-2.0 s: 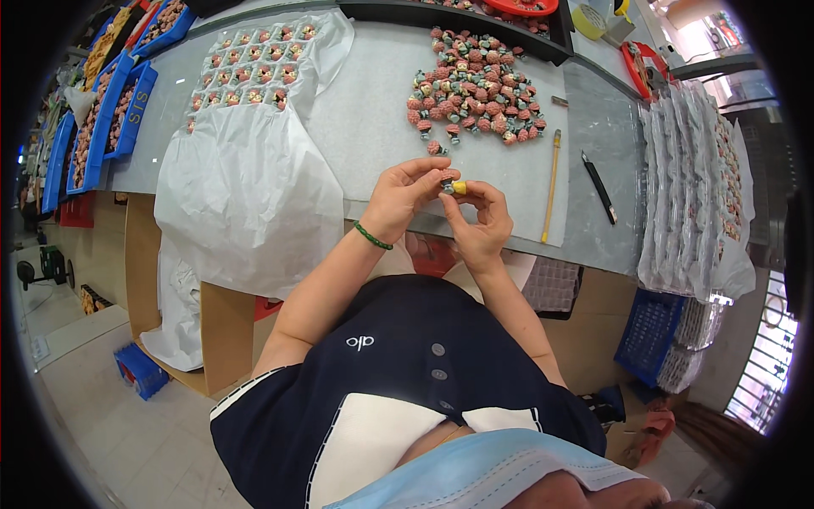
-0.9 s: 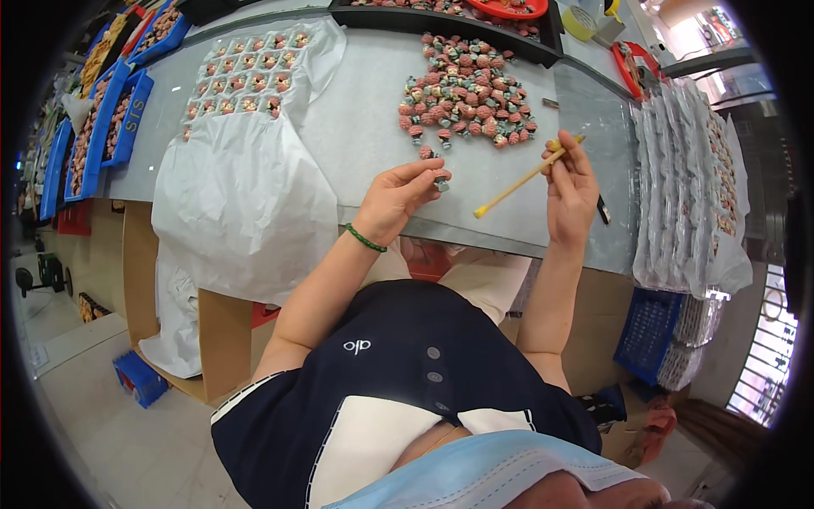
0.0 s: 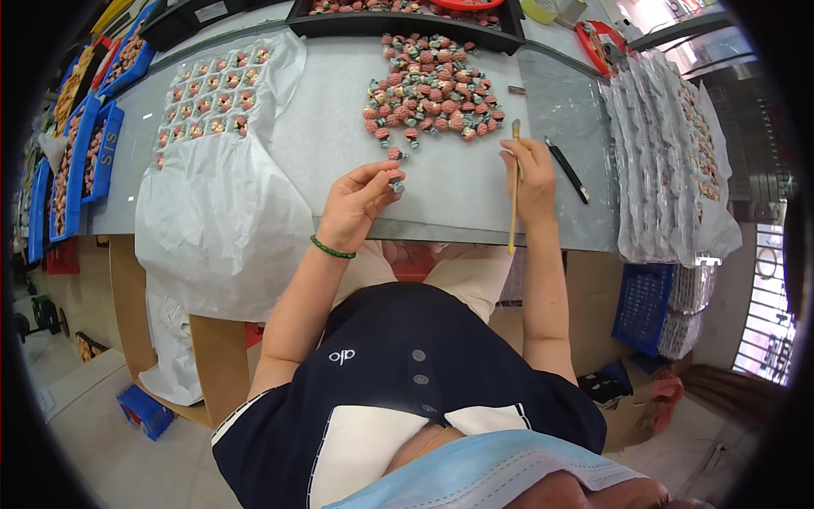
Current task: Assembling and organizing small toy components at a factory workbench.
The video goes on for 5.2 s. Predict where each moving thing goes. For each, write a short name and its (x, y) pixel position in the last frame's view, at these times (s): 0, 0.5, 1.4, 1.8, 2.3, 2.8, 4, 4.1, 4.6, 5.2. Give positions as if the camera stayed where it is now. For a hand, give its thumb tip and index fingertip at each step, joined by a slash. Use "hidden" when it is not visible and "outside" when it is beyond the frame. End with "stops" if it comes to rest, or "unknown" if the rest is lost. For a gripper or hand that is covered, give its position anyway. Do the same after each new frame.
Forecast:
pink and grey toy figurine: (396, 185) (365, 179) (376, 189) hidden hidden hidden hidden hidden hidden hidden
pink and grey toy figurine: (396, 154) (396, 154) (406, 192) (405, 193) (388, 196) (294, 205) hidden hidden hidden hidden
pink and grey toy figurine: (412, 137) (412, 137) (412, 137) (412, 137) (412, 137) (412, 137) (402, 167) (408, 180) (410, 187) (358, 185)
left hand: (384, 174)/(396, 165) (352, 167)/(367, 154) (397, 185)/(406, 177) (388, 189)/(398, 174) (384, 196)/(385, 171) (302, 214)/(293, 180) (355, 166)/(363, 155) (382, 172)/(394, 166) (390, 182)/(403, 168) (334, 174)/(349, 166)
right hand: (510, 153)/(508, 145) (414, 168)/(404, 145) (417, 199)/(416, 192) (411, 208)/(421, 189) (404, 203)/(404, 192) (375, 208)/(367, 205) (406, 171)/(405, 165) (412, 181)/(408, 177) (409, 197)/(419, 182) (367, 157)/(373, 142)

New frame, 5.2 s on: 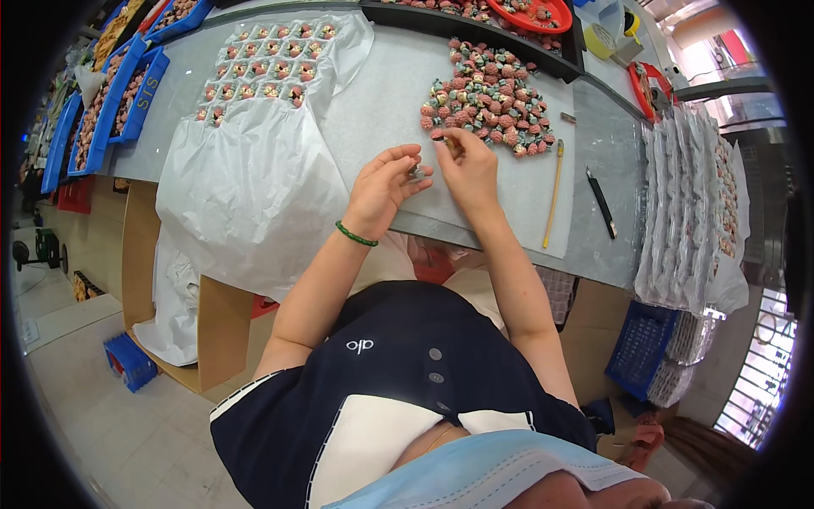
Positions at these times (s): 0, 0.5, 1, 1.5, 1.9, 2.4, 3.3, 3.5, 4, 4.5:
pink and grey toy figurine: (415, 171) (433, 175) (451, 179) hidden hidden hidden hidden hidden hidden hidden
pink and grey toy figurine: (438, 135) (465, 180) (469, 187) (448, 189) (422, 186) hidden hidden hidden hidden hidden
pink and grey toy figurine: hidden (413, 97) (413, 97) (413, 97) (413, 97) (413, 97) (423, 102) (425, 103) (468, 181) (466, 177)
left hand: (408, 154)/(421, 149) (466, 170)/(473, 170) (469, 180)/(481, 169) (446, 187)/(452, 165) (418, 203)/(422, 171) (261, 96)/(257, 78) (422, 106)/(443, 82) (430, 109)/(448, 86) (497, 179)/(499, 170) (480, 169)/(487, 158)
right hand: (438, 144)/(445, 131) (483, 184)/(476, 179) (484, 197)/(494, 183) (460, 192)/(462, 184) (445, 197)/(443, 194) (487, 174)/(488, 176) (464, 196)/(468, 196) (470, 197)/(473, 196) (498, 202)/(503, 182) (492, 186)/(497, 171)

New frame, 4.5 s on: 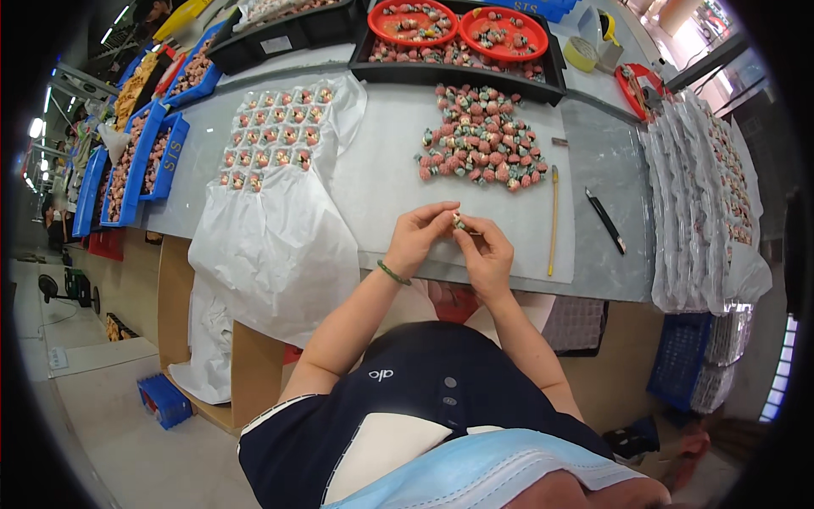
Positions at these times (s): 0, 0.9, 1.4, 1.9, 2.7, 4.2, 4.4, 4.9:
small yellow peg: hidden hidden (466, 216) (467, 204) (469, 184) (458, 215) (462, 215) hidden
pink and grey toy figurine: (457, 221) (455, 219) (458, 218) (445, 218) (438, 225) (432, 215) (436, 215) hidden
pink and grey toy figurine: hidden hidden hidden hidden (468, 176) (444, 219) (448, 222) (379, 208)
left hand: (448, 216)/(457, 205) (445, 206)/(453, 204) (446, 211)/(454, 203) (427, 207)/(439, 201) (429, 210)/(440, 202) (438, 221)/(444, 204) (435, 218)/(443, 199) (431, 230)/(440, 215)
right hand: (461, 229)/(464, 215) (460, 221)/(457, 213) (454, 229)/(468, 209) (469, 183)/(472, 169) (464, 187)/(467, 174) (452, 230)/(464, 210) (455, 231)/(462, 216) (440, 232)/(440, 224)

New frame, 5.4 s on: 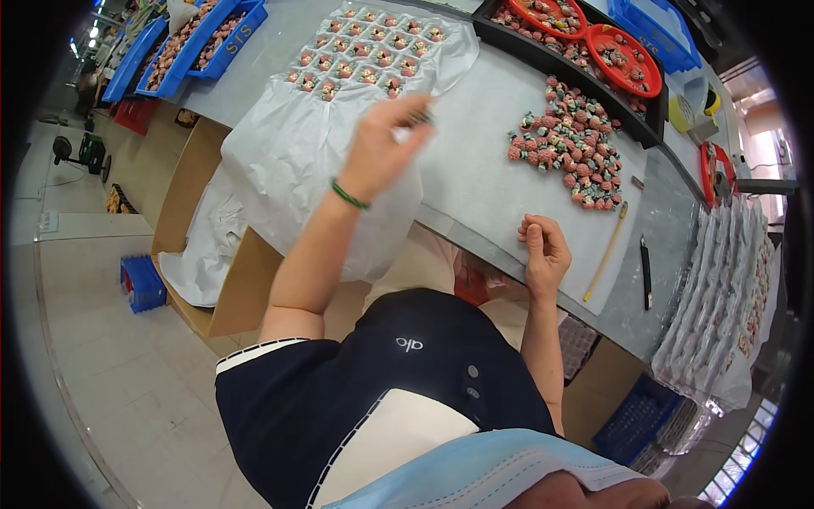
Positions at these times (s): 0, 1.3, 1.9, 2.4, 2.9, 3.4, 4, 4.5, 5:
small yellow peg: hidden hidden hidden (539, 172) (533, 214) (537, 215) (541, 217) (552, 198) (541, 213)
pink and grey toy figurine: hidden hidden hidden (538, 186) (535, 200) (533, 211) (529, 202) (504, 210) (508, 215)
left hand: (426, 133)/(429, 103) (522, 206)/(504, 143) (522, 202)/(502, 141) (519, 175)/(530, 171) (528, 185)/(536, 194) (531, 200)/(541, 199) (520, 195)/(532, 186) (512, 191)/(522, 188) (524, 195)/(533, 202)
right hand: (532, 225)/(527, 219) (513, 137)/(522, 127) (517, 143)/(517, 127) (551, 176)/(544, 163) (549, 211)/(541, 203) (533, 223)/(542, 213) (536, 224)/(548, 214) (547, 204)/(553, 192) (541, 219)/(546, 211)

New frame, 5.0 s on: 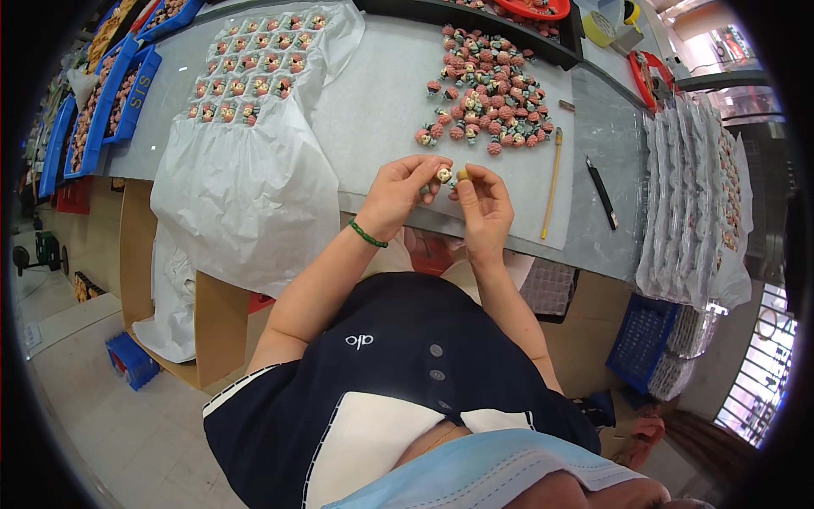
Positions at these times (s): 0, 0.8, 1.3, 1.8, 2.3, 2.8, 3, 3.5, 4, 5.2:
wooden stick tool with yellow end: (552, 183) (552, 183) (552, 183) (552, 183) (552, 183) (552, 183) (552, 183) (552, 183) (552, 183) (557, 203)
small yellow peg: (462, 176) (462, 173) hidden hidden hidden hidden hidden hidden (448, 185) (566, 152)
pink and grey toy figurine: (446, 176) (451, 180) (431, 192) (341, 155) hidden hidden hidden hidden hidden hidden
pink and grey toy figurine: (425, 136) (425, 136) (425, 136) (425, 136) (425, 136) (438, 138) (444, 138) (440, 175) (446, 174) (456, 175)
left hand: (436, 162)/(451, 166) (441, 175)/(450, 160) (423, 178)/(430, 161) (351, 170)/(344, 131) (298, 113)/(270, 95) (361, 114)/(358, 87) (407, 145)/(411, 124) (439, 159)/(445, 152) (434, 162)/(445, 153) (444, 161)/(456, 159)
right hand: (463, 182)/(467, 172) (457, 193)/(468, 172) (441, 189)/(440, 180) (435, 193)/(429, 189) (450, 179)/(449, 175) (432, 140)/(426, 121) (443, 151)/(445, 133) (456, 183)/(452, 173) (463, 177)/(453, 171) (568, 159)/(567, 135)

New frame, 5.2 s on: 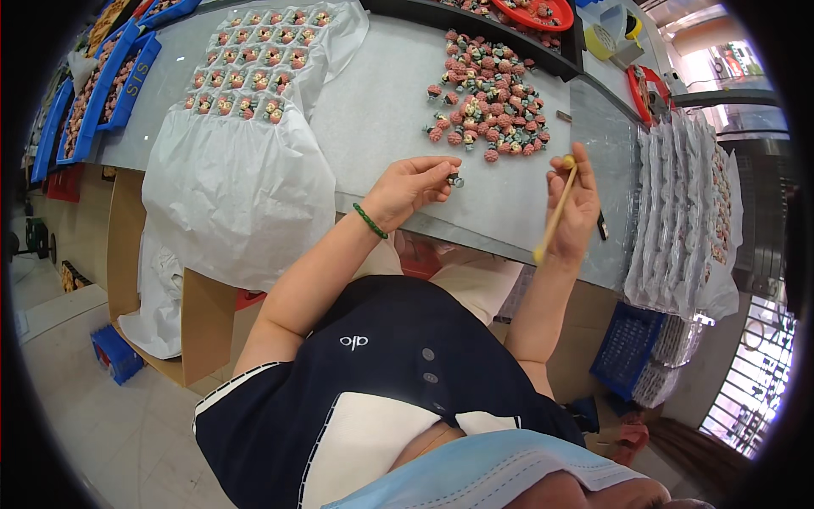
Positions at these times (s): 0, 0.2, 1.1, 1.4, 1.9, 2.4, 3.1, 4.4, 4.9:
wooden stick tool with yellow end: (556, 211) (559, 195) (547, 165) (534, 209) (484, 245) (520, 228) (541, 181) (515, 227) (517, 227)
small yellow peg: (567, 162) (511, 178) (492, 174) hidden hidden hidden hidden (488, 180) (493, 183)
right hand: (569, 169)/(569, 145) (530, 170)/(512, 152) (500, 154)/(492, 159) (495, 172)/(490, 170) (470, 197)/(468, 192) (490, 186)/(482, 185) (501, 167)/(490, 171) (509, 180)/(498, 170) (513, 182)/(502, 172)

